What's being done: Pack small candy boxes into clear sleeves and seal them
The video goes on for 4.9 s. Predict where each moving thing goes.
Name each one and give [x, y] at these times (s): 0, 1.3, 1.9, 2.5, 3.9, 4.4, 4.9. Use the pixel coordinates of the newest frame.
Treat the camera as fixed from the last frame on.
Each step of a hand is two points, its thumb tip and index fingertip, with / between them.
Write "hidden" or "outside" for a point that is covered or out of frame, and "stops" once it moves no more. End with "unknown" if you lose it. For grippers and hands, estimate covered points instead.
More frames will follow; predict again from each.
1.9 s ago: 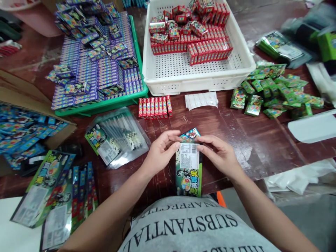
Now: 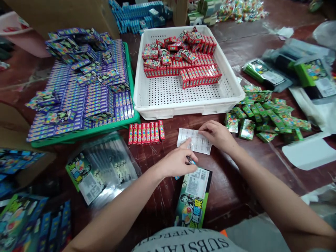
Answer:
filled printed candy sleeve: [193, 197] [194, 202] [193, 205] [161, 172] [173, 207] [177, 205] [177, 205]
blue candy box: hidden hidden hidden [202, 229] [171, 190] [173, 187] [168, 191]
left hand: [195, 170]/[198, 164] [195, 180]/[197, 180] [192, 191]/[195, 189] [132, 192]/[120, 171] [165, 209]/[165, 196] [167, 199]/[166, 186] [168, 198]/[168, 192]
right hand: [200, 132]/[200, 134] [207, 183]/[202, 154] [201, 191]/[201, 169] [198, 199]/[217, 165] [185, 203]/[185, 155] [178, 197]/[185, 154] [187, 197]/[181, 162]

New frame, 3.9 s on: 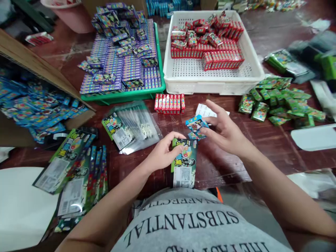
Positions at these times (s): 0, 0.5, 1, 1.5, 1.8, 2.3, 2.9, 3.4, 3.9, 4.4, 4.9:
filled printed candy sleeve: [184, 163] [187, 161] [187, 161] [190, 163] [191, 162] [187, 163] [187, 165] [186, 164] [188, 166] stops
blue candy box: [197, 125] [200, 120] [192, 130] [193, 119] [191, 133] [190, 140] hidden hidden hidden hidden hidden
left hand: [186, 147]/[185, 141] [187, 142]/[186, 135] [188, 141]/[187, 140] [191, 144]/[190, 135] [191, 145]/[183, 134] [183, 144]/[181, 141] [184, 142]/[184, 141] [182, 142]/[182, 142] [185, 149]/[185, 143] [184, 149]/[185, 144] [185, 146]/[191, 147]
right hand: [207, 131]/[212, 100] [202, 129]/[215, 93] [206, 136]/[207, 107] [201, 125]/[211, 93] [202, 136]/[200, 110] [201, 147]/[209, 125] [198, 144]/[206, 120] [201, 144]/[200, 123] [200, 146]/[199, 119] [197, 149]/[199, 119] [203, 142]/[204, 142]

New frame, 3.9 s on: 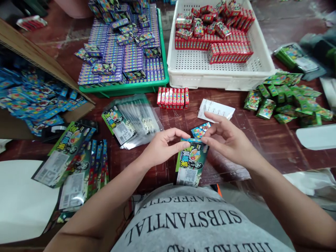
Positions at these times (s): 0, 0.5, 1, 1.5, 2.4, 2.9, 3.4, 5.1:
filled printed candy sleeve: [191, 162] [190, 165] [192, 164] [188, 166] [51, 162] [70, 183] [90, 203] hidden
stack of filled candy sleeves: [74, 168] [74, 168] [74, 168] [74, 168] [74, 168] [88, 182] [106, 201] [97, 184]
left hand: [189, 145]/[189, 139] [188, 145]/[188, 140] [189, 142]/[195, 143] [189, 142]/[192, 142] [19, 202]/[14, 201] [53, 227]/[51, 226] [74, 230]/[91, 216] [96, 214]/[40, 195]
right hand: [205, 142]/[205, 115] [202, 145]/[205, 114] [209, 138]/[210, 138] [196, 143]/[198, 139] [69, 132]/[76, 127] [63, 157]/[70, 150] [81, 168]/[98, 165] [91, 185]/[73, 179]

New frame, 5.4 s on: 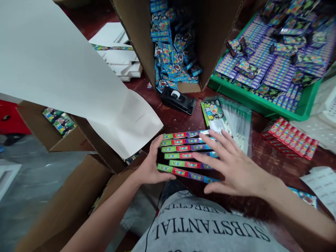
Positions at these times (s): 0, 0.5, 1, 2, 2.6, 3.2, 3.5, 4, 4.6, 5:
stack of filled candy sleeves: [188, 155] [188, 155] [187, 158] [127, 112] [141, 113] [131, 115] [129, 106] [133, 111] stops
empty printed clear sleeve: hidden hidden hidden hidden hidden hidden hidden [220, 120] [272, 185] [280, 196]
white cardboard display box: [102, 102] [102, 102] [102, 102] [126, 96] [132, 97] [116, 98] [113, 87] [111, 91] [202, 117] [202, 117]
left hand: [174, 179]/[160, 137] [176, 184]/[164, 141] [177, 181]/[163, 146] [143, 154]/[149, 148] [153, 152]/[157, 145] [154, 149]/[157, 144] [140, 128]/[140, 121] [150, 130]/[147, 125] [276, 181]/[270, 181] [286, 194]/[279, 194]
right hand: [204, 184]/[194, 151] [205, 180]/[193, 168] [220, 176]/[213, 135] [129, 126]/[105, 101] [140, 122]/[119, 99] [134, 127]/[119, 106] [140, 116]/[118, 99] [229, 124]/[239, 121] [292, 177]/[297, 164] [297, 184]/[295, 175]

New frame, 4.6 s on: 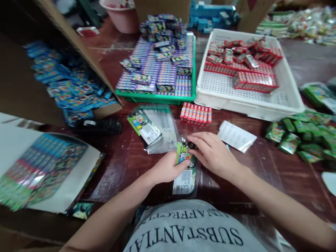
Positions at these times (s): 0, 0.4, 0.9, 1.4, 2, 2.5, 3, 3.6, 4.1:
empty printed clear sleeve: [185, 167] [193, 172] [189, 165] [187, 164] [185, 163] [185, 159] [185, 160] [201, 184] [195, 172]
left hand: [190, 160]/[190, 162] [199, 167]/[196, 169] [197, 158]/[195, 162] [196, 157]/[192, 158] [194, 156]/[191, 156] [194, 154]/[191, 155] [192, 155]/[189, 155] [201, 209]/[205, 185] [203, 181]/[202, 168]
right hand: [193, 153]/[189, 141] [199, 155]/[196, 149] [199, 153]/[197, 139] [195, 151]/[192, 142] [203, 146]/[203, 146] [195, 150]/[193, 148] [192, 147]/[195, 143] [213, 172]/[216, 175] [218, 164]/[214, 166]

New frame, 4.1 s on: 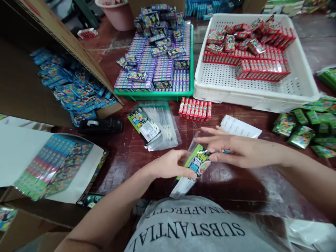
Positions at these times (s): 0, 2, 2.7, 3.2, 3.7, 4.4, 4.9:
blue candy box: [225, 150] [231, 152] [248, 158] [244, 156] [226, 146] [230, 154] [230, 154]
empty printed clear sleeve: [191, 168] [196, 157] stops
purple candy box: hidden [204, 117] [225, 150] [223, 156] [230, 151] [238, 156] [238, 156]
red candy box: hidden [210, 108] [210, 108] [210, 108] [210, 108] [227, 121] [257, 167]
green candy box: hidden hidden hidden hidden hidden [312, 132] [308, 139]
left hand: [198, 177]/[198, 163] [203, 129]/[204, 127] [239, 163]/[237, 141] [232, 165]/[237, 146] [207, 141]/[207, 124] [229, 126]/[238, 111] [254, 174]/[290, 147]
right hand: [212, 159]/[209, 161] [230, 163]/[237, 138] [242, 169]/[261, 142] [238, 168]/[252, 138] [227, 160]/[234, 131] [284, 134]/[301, 114] [315, 138]/[321, 125]

